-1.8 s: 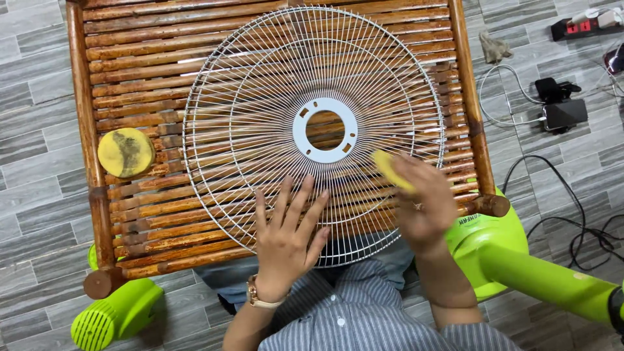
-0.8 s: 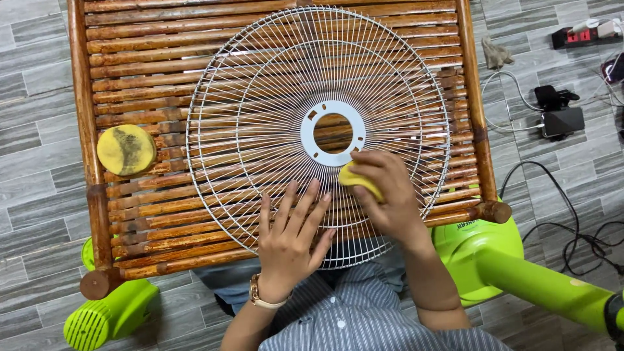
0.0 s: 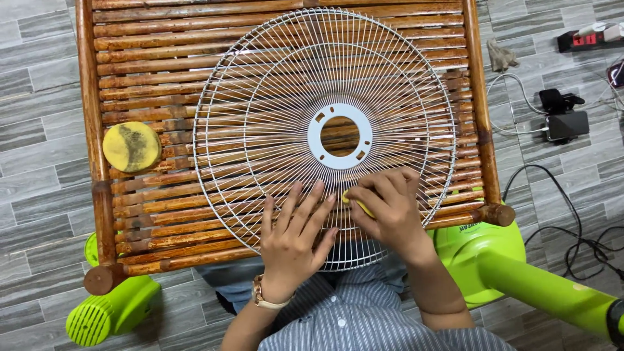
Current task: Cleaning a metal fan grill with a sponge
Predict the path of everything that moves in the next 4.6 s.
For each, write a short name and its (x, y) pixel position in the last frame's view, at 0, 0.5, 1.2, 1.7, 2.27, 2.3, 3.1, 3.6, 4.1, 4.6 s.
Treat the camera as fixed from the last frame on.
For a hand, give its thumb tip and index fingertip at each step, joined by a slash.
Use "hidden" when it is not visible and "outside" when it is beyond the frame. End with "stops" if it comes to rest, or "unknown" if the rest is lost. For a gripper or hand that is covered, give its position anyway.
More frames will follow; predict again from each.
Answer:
round yellow sponge: (359, 202) (353, 213) (362, 192) (359, 191) (359, 223) (360, 224) (367, 276) (367, 187) (366, 201) (377, 237)
left hand: (336, 229)/(334, 196) (336, 228)/(335, 197) (335, 228)/(333, 196) (336, 228)/(333, 197) (335, 225)/(333, 196) (335, 225)/(333, 196) (336, 225)/(328, 195) (361, 240)/(359, 214) stops
right hand: (347, 199)/(346, 193) (352, 216)/(351, 211) (347, 188)/(349, 181) (346, 186)/(348, 179) (349, 219)/(350, 211) (348, 222)/(349, 213) (360, 280)/(358, 274) (355, 188)/(355, 175) (366, 209)/(360, 194) (378, 248)/(373, 236)

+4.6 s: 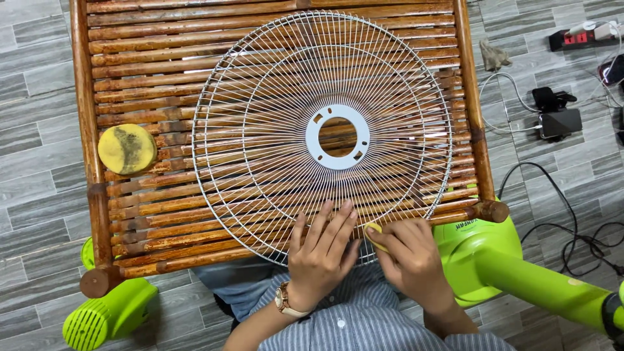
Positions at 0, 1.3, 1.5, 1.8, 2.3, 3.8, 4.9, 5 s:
white wire fan grill: (337, 137) (320, 135) (320, 134) (322, 135) (321, 133) (327, 139) stops
round yellow sponge: (374, 235) (342, 202) (345, 215) (352, 238) (345, 188) (358, 233) (353, 206) (354, 211)
left hand: (357, 237)/(355, 212) (329, 227)/(329, 212) (328, 226)/(329, 210) (328, 228)/(331, 211) (328, 229)/(330, 210) (343, 241)/(331, 227) (347, 237)/(341, 235) (345, 238)/(344, 231)
right hand: (376, 246)/(371, 234) (339, 206)/(339, 192) (343, 221)/(341, 204) (351, 244)/(346, 228) (339, 186)/(332, 174) (350, 232)/(343, 224) (349, 212)/(349, 206) (351, 219)/(348, 204)

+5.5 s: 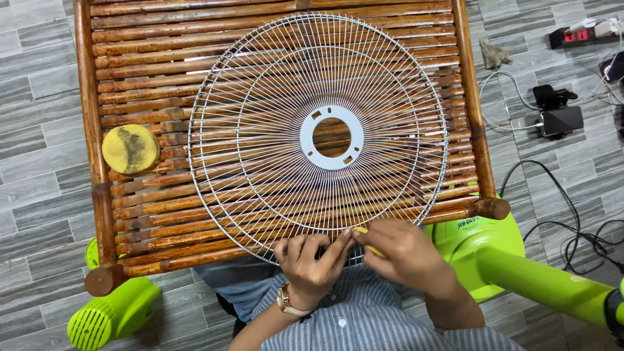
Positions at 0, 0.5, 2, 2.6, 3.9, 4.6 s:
white wire fan grill: (331, 137) (330, 137) (329, 136) (335, 140) (331, 138) (285, 136)
round yellow sponge: (369, 241) (359, 195) (385, 189) (363, 193) (361, 209) (394, 194)
left hand: (350, 236)/(346, 227) (349, 236)/(343, 228) (355, 243)/(354, 235) (362, 262)/(360, 245) (364, 263)/(359, 247) (313, 273)/(310, 251)
right hand: (366, 251)/(358, 236) (350, 192)/(344, 183) (370, 199)/(373, 170) (360, 207)/(356, 191) (357, 212)/(353, 197) (392, 202)/(406, 169)

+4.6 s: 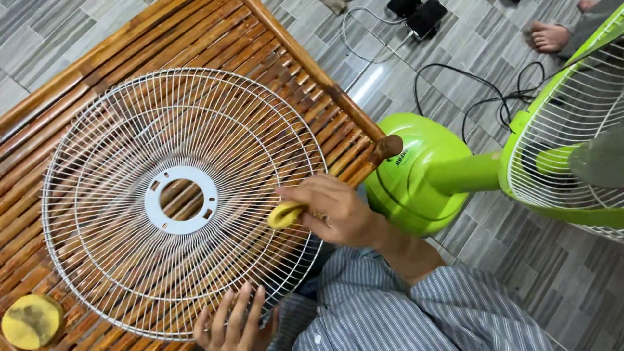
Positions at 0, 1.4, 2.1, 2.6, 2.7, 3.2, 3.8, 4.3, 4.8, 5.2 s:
white wire fan grill: (181, 200) (223, 184) (223, 180) (216, 182) (218, 179) (204, 183) (208, 181) (207, 181) (203, 182) (199, 184)
round yellow sponge: (287, 214) (243, 222) (265, 240) (312, 246) (311, 232) (276, 215) (260, 226) (252, 224) (258, 227) (244, 199)
left hand: (277, 308)/(262, 291) (308, 281)/(291, 272) (296, 280)/(292, 276) (300, 283)/(288, 278) (295, 284)/(283, 281) (284, 261)/(234, 243) (285, 256)/(236, 241) (282, 257)/(234, 241) (280, 257)/(232, 240) (291, 261)/(226, 223)
right hand: (296, 217)/(279, 189) (247, 241)/(233, 232) (268, 261)/(256, 253) (314, 239)/(300, 232) (313, 222)/(298, 197) (269, 226)/(257, 213) (255, 230)/(241, 229) (251, 231)/(230, 226) (259, 234)/(242, 232) (240, 210)/(227, 196)

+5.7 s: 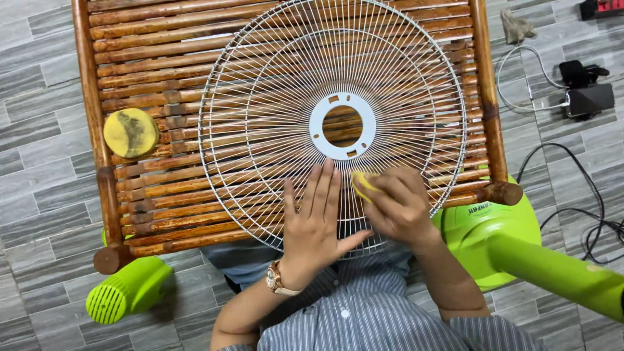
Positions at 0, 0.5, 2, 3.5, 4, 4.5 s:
white wire fan grill: (342, 126) (331, 124) stops
round yellow sponge: (367, 185) (389, 240) (362, 173) (372, 192) (350, 182) (348, 185)
left hand: (375, 233)/(338, 171) (347, 237)/(322, 166) (363, 226)/(341, 190) (359, 225)/(341, 192) (360, 226)/(321, 185) (370, 240)/(322, 185)
right hand: (368, 194)/(360, 190) (394, 256)/(377, 246) (353, 179)/(346, 163) (360, 189)/(364, 194) (346, 180)/(339, 168) (342, 183)/(336, 167)

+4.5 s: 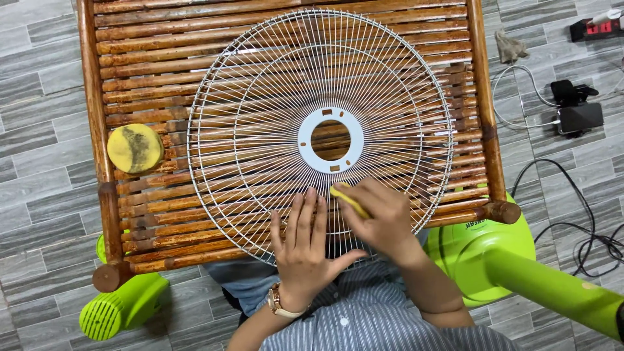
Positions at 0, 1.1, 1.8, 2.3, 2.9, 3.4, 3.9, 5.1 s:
white wire fan grill: (331, 140) (330, 139) (332, 139) (331, 139) (317, 137) (324, 142) stops
round yellow sponge: (349, 201) (358, 178) (356, 175) (371, 148) (349, 162) (361, 211) (460, 170) (459, 135)
left hand: (371, 255)/(324, 200) (368, 250)/(324, 200) (369, 250)/(324, 199) (368, 251)/(325, 201) (370, 248)/(321, 193) (363, 243)/(325, 193) (367, 249)/(323, 193) (252, 274)/(258, 266)
right hand: (343, 199)/(338, 183) (351, 197)/(349, 189) (351, 194)/(349, 187) (363, 161)/(346, 136) (350, 180)/(344, 169) (355, 239)/(350, 218) (459, 174)/(476, 175) (475, 148)/(480, 123)

